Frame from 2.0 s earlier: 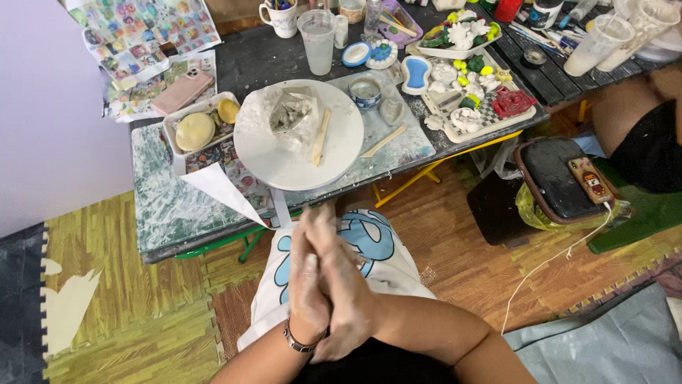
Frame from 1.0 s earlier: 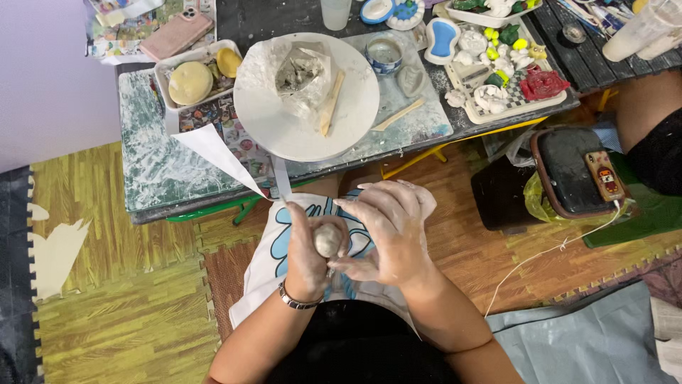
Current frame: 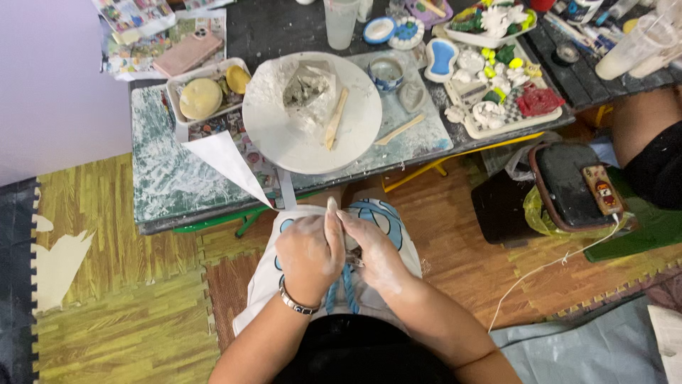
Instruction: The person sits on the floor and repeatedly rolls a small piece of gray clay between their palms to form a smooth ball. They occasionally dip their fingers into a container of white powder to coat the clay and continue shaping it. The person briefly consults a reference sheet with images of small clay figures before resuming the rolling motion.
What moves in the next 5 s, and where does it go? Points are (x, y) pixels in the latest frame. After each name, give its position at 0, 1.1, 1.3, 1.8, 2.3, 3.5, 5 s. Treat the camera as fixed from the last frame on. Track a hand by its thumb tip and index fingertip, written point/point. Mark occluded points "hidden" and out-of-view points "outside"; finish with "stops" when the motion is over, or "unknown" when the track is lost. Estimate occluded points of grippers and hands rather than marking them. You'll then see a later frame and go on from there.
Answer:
small gray clay ball: (350, 252) (342, 218) (331, 229) (335, 197) (355, 234) (340, 247) (336, 262)
left hand: (333, 216)/(334, 229) (356, 238)/(332, 213) (329, 214)/(330, 204) (343, 189)/(335, 175) (353, 236)/(346, 224) (326, 256)/(322, 245) (355, 283)/(329, 231)
right hand: (352, 219)/(342, 223) (355, 201)/(347, 204) (321, 194)/(322, 203) (350, 184)/(344, 205) (360, 227)/(366, 217) (333, 259)/(325, 246) (338, 246)/(331, 245)

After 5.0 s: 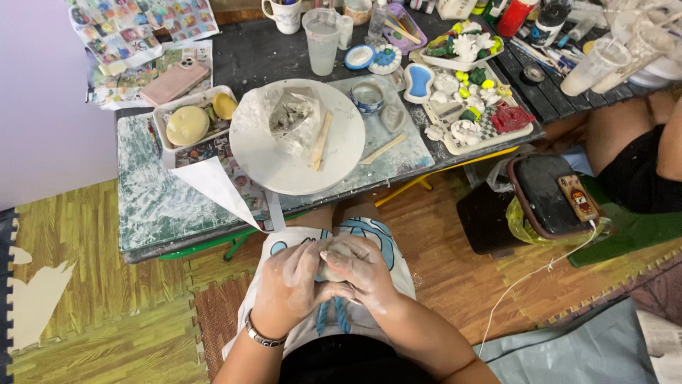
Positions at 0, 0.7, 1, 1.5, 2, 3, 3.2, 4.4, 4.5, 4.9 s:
small gray clay ball: (330, 271) (339, 258) (325, 249) (331, 254) (334, 254) (404, 237) (419, 220) hidden hidden (353, 305)
left hand: (351, 291)/(323, 240) (327, 251)/(330, 271) (321, 249)/(320, 238) (336, 253)/(331, 246) (337, 261)/(325, 237) (314, 320)/(359, 256) (324, 288)/(357, 249) (274, 270)/(320, 248) (272, 280)/(312, 256) (381, 309)/(365, 249)
right hand: (332, 254)/(325, 254) (328, 274)/(345, 251) (329, 238)/(331, 245) (345, 231)/(339, 255) (339, 246)/(338, 229) (385, 237)/(391, 223) (410, 226)/(421, 208) (333, 346)/(313, 278) (318, 369)/(304, 303) (387, 360)/(394, 267)

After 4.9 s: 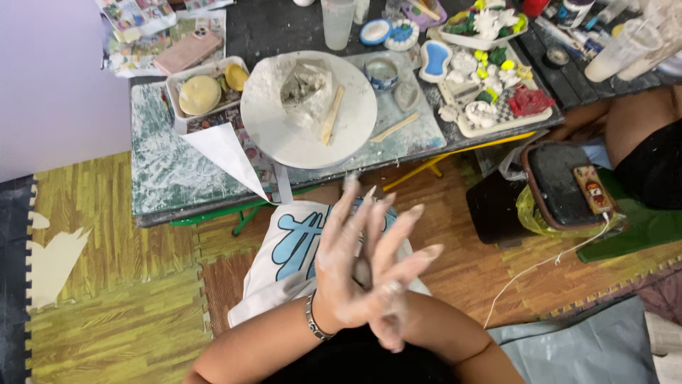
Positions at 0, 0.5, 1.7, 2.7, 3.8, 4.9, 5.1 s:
small gray clay ball: (361, 273) hidden hidden hidden (281, 253) (337, 215) (354, 206)
left hand: (390, 278)/(376, 219) (414, 267)/(396, 254) (397, 298)/(407, 268) (252, 185)/(336, 165) (270, 219)/(284, 255) (293, 256)/(304, 200) (288, 236)/(300, 203)
right hand: (392, 327)/(404, 239) (424, 198)/(378, 161) (385, 217)/(374, 207) (281, 252)/(279, 198) (332, 270)/(394, 189) (345, 182)/(335, 203) (341, 193)/(351, 206)

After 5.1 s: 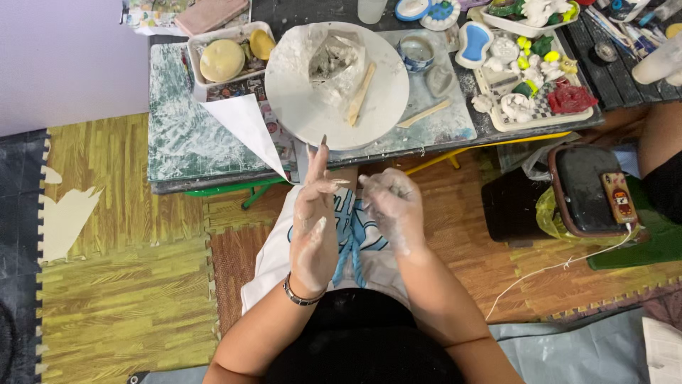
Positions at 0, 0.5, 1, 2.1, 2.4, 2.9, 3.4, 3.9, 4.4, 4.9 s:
small gray clay ball: (384, 197) (349, 239) hidden (341, 240) (343, 263) (344, 254) (333, 256) (323, 244) (314, 232) (388, 206)
left hand: (322, 225)/(335, 190) (316, 187)/(355, 172) (274, 175)/(351, 175) (294, 205)/(335, 181) (287, 252)/(325, 196) (293, 206)/(336, 197) (288, 229)/(320, 202) (373, 266)/(375, 245) (278, 211)/(319, 213) (334, 244)/(375, 185)
right hand: (371, 183)/(380, 197) (334, 242)/(335, 215) (317, 266)/(306, 216) (346, 243)/(346, 193) (339, 259)/(359, 228) (327, 280)/(339, 216) (327, 265)/(330, 219) (408, 223)/(395, 150) (388, 215)/(365, 170) (361, 213)/(375, 186)

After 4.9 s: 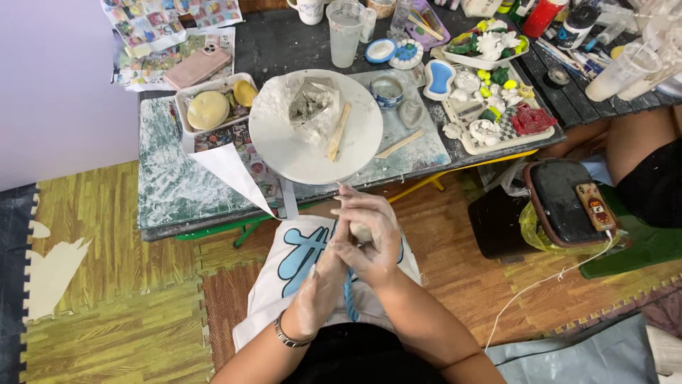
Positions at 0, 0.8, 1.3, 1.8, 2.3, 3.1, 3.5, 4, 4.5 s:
small gray clay ball: (361, 229) (365, 171) (388, 62) (349, 11) (348, 13) (347, 15) (352, 8) outside (302, 124)
left hand: (312, 268)/(350, 212) (304, 200)/(323, 197) (325, 150)/(329, 158) (303, 169)/(314, 178) (303, 172)/(307, 180) (308, 177)/(321, 180) (307, 176)/(320, 180) (304, 176)/(315, 175) (271, 86)/(301, 77)
right hand: (338, 238)/(348, 213) (376, 162)/(366, 163) (378, 63)/(381, 58) (344, 23)/(352, 13) (355, 40)/(352, 31) (342, 22)/(342, 13) (355, 19)/(349, 8) (344, 1)/outside (301, 147)/(298, 125)

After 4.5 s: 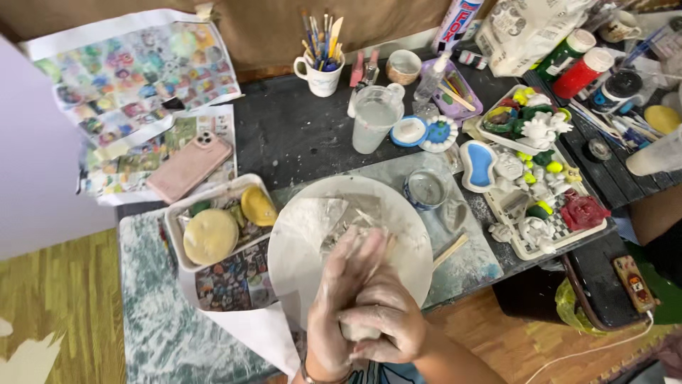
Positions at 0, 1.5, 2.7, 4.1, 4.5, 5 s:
small gray clay ball: (360, 325) outside outside outside outside outside
left hand: (319, 288)/(348, 241) outside outside outside outside outside
right hand: (357, 348)/(348, 309) outside outside outside outside outside

